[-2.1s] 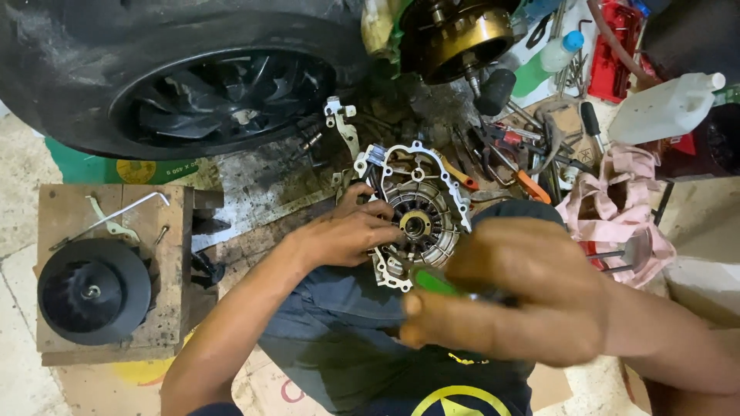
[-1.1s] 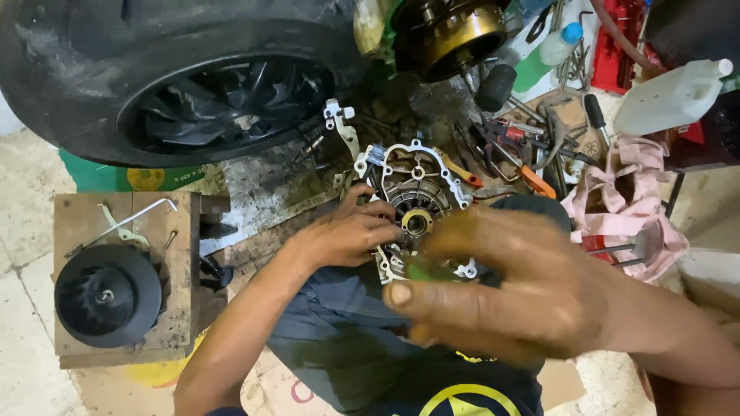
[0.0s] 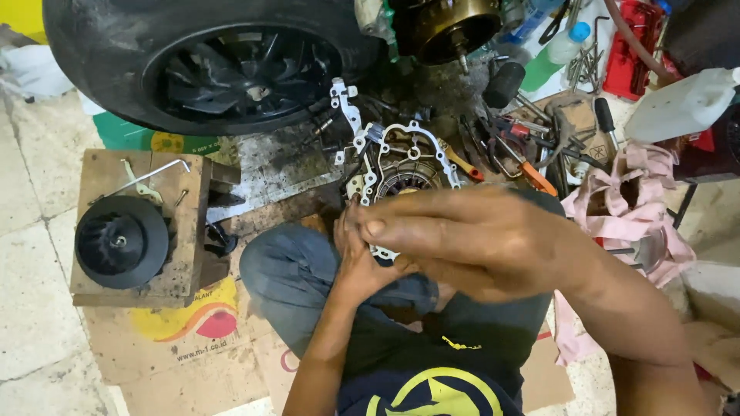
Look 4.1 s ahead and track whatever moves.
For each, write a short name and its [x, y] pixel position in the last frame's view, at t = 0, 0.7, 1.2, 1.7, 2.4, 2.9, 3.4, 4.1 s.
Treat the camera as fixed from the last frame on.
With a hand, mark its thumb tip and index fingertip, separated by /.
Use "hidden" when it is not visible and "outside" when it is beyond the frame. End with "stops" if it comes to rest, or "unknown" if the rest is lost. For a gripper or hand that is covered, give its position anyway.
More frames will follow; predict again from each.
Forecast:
green-handled screwdriver: hidden hidden [413, 236] [430, 221] [410, 220] [400, 224] stops
engine side cover with stator: [405, 191] [385, 194] [402, 230] [421, 231] [410, 192] stops
left hand: [414, 260]/[360, 203] [365, 231]/[344, 200] [337, 231]/[335, 219] [407, 245]/[363, 209] [416, 234]/[355, 165] [407, 237]/[350, 168] [412, 255]/[365, 160] [362, 274]/[376, 165]
right hand: [413, 260]/[378, 231] [416, 256]/[415, 233] [421, 256]/[394, 206] [408, 234]/[406, 187] [407, 256]/[385, 198] [409, 237]/[396, 215] [388, 242]/[384, 220] [403, 262]/[377, 253]

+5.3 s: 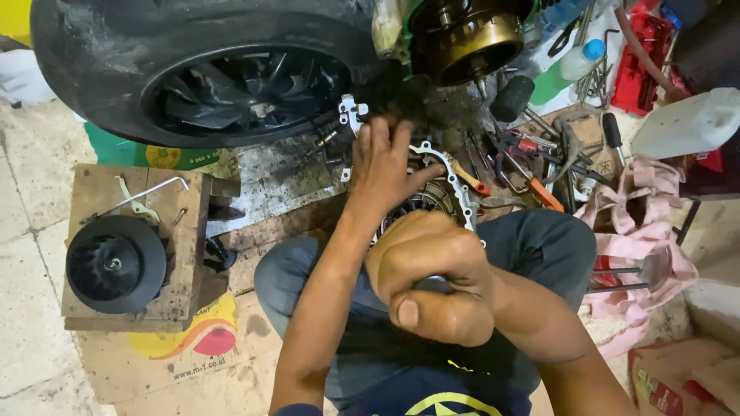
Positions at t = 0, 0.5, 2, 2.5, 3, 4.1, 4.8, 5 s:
green-handled screwdriver: [432, 284] [425, 333] outside hidden hidden hidden hidden hidden
silver L-shaped hex key: [141, 195] [141, 195] [141, 195] [141, 195] [141, 195] [141, 195] [133, 209] [143, 203]
engine side cover with stator: [421, 208] [421, 212] [430, 220] [426, 209] stops
left hand: [438, 169]/[407, 127] [443, 162]/[385, 116] [438, 165]/[389, 123] [305, 237]/[281, 224] [191, 218]/[180, 204] [124, 231]/[110, 210] [71, 288]/[50, 277] [67, 287]/[43, 278]
right hand: [394, 311]/[407, 314] [425, 396]/[444, 368] outside [588, 177]/[593, 168] [563, 183]/[554, 165] [513, 142]/[517, 131] [175, 194]/[177, 185] [178, 190]/[186, 186]

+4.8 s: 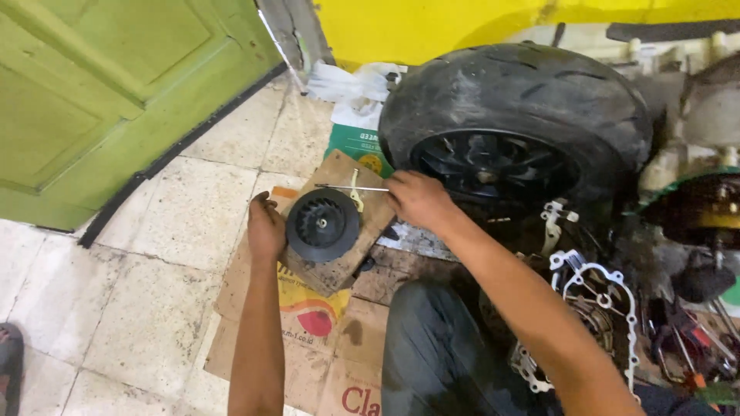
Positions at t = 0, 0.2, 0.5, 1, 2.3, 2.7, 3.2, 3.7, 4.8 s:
silver L-shaped hex key: [361, 188] [354, 186] [359, 186] [592, 309] hidden hidden [704, 385] hidden outside
engine side cover with stator: [584, 324] [584, 324] [584, 324] [584, 324] [599, 343] [617, 343] [616, 325] [621, 299] [607, 359]
left hand: [270, 210]/[265, 196] [271, 208]/[263, 195] [274, 208]/[267, 197] [271, 226]/[270, 213] [595, 354]/[600, 349] [600, 345]/[600, 339] [537, 297]/[540, 288] [458, 336]/[458, 333] [525, 330]/[525, 320]
right hand: [386, 194]/[389, 189] [377, 190]/[382, 191] [384, 192]/[387, 192] [606, 341]/[625, 322] [673, 406]/[704, 409] [651, 396]/[658, 390] [694, 390]/[653, 391] [704, 358]/[661, 362] outside

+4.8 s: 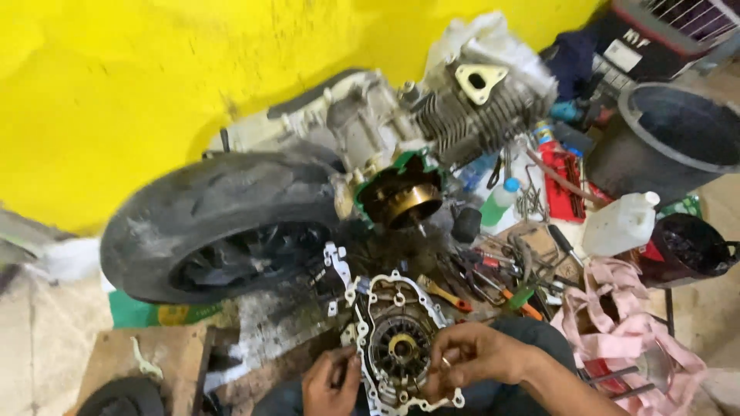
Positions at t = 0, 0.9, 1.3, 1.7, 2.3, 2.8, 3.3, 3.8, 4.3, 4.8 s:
silver L-shaped hex key: [444, 363] [433, 358] [429, 356] [439, 374] hidden hidden hidden [431, 368] [426, 368] [417, 374]
engine side cover with stator: [400, 342] [408, 358] [407, 354] [406, 356] [404, 355] [405, 358] [404, 356] [398, 350] [390, 348] [391, 343]
left hand: [355, 362]/[352, 352] [370, 370]/[350, 342] [370, 369]/[356, 343] [370, 370]/[359, 352] [369, 366]/[359, 358] [369, 367]/[360, 365] [365, 365]/[358, 359] [361, 365]/[354, 359] stops
right hand: [451, 381]/[436, 368] [433, 349]/[438, 382] [427, 373]/[434, 379] [453, 370]/[425, 372] [430, 341]/[430, 376] [416, 358]/[430, 379] [427, 376]/[429, 370] [431, 387]/[419, 371] [429, 357]/[414, 374] [405, 392]/[412, 380]

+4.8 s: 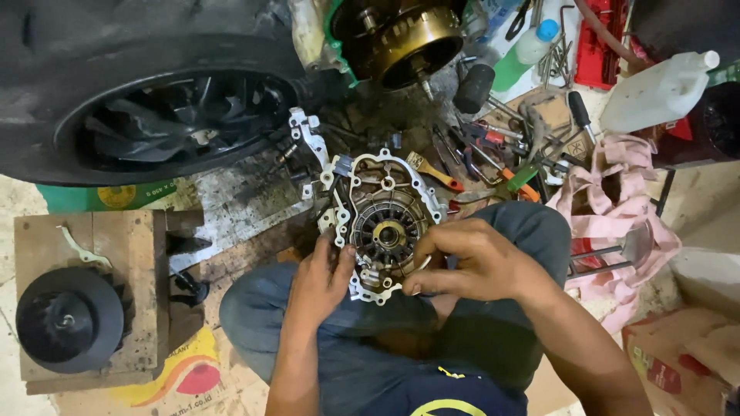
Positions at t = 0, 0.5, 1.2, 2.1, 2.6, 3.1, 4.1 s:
silver L-shaped hex key: [422, 265] [429, 260] [428, 257] [406, 249] [404, 265] [397, 267] [392, 261]
engine side cover with stator: [388, 228] [387, 230] [385, 230] [385, 232] [385, 240] [385, 240] [376, 242]
left hand: [349, 246]/[337, 233] [349, 247]/[337, 233] [346, 247]/[337, 234] [344, 247]/[333, 231] [338, 269]/[321, 239] [356, 268]/[332, 231] [357, 245]/[325, 202]
right hand: [407, 284]/[415, 271] [443, 246]/[413, 264] [446, 261]/[416, 263] [413, 251]/[406, 262] [471, 247]/[444, 271] [426, 273]/[420, 292] [391, 242]/[386, 273]

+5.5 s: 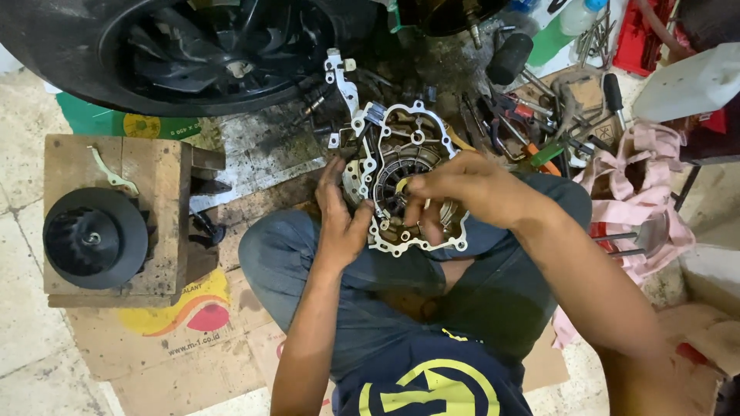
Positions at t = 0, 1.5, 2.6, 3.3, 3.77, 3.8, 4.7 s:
right hand: [414, 182]/[410, 220] [446, 204]/[414, 213] [434, 185]/[410, 209] [440, 197]/[410, 208] [412, 182]/[415, 223] [420, 184]/[414, 221] [438, 182]/[406, 210]

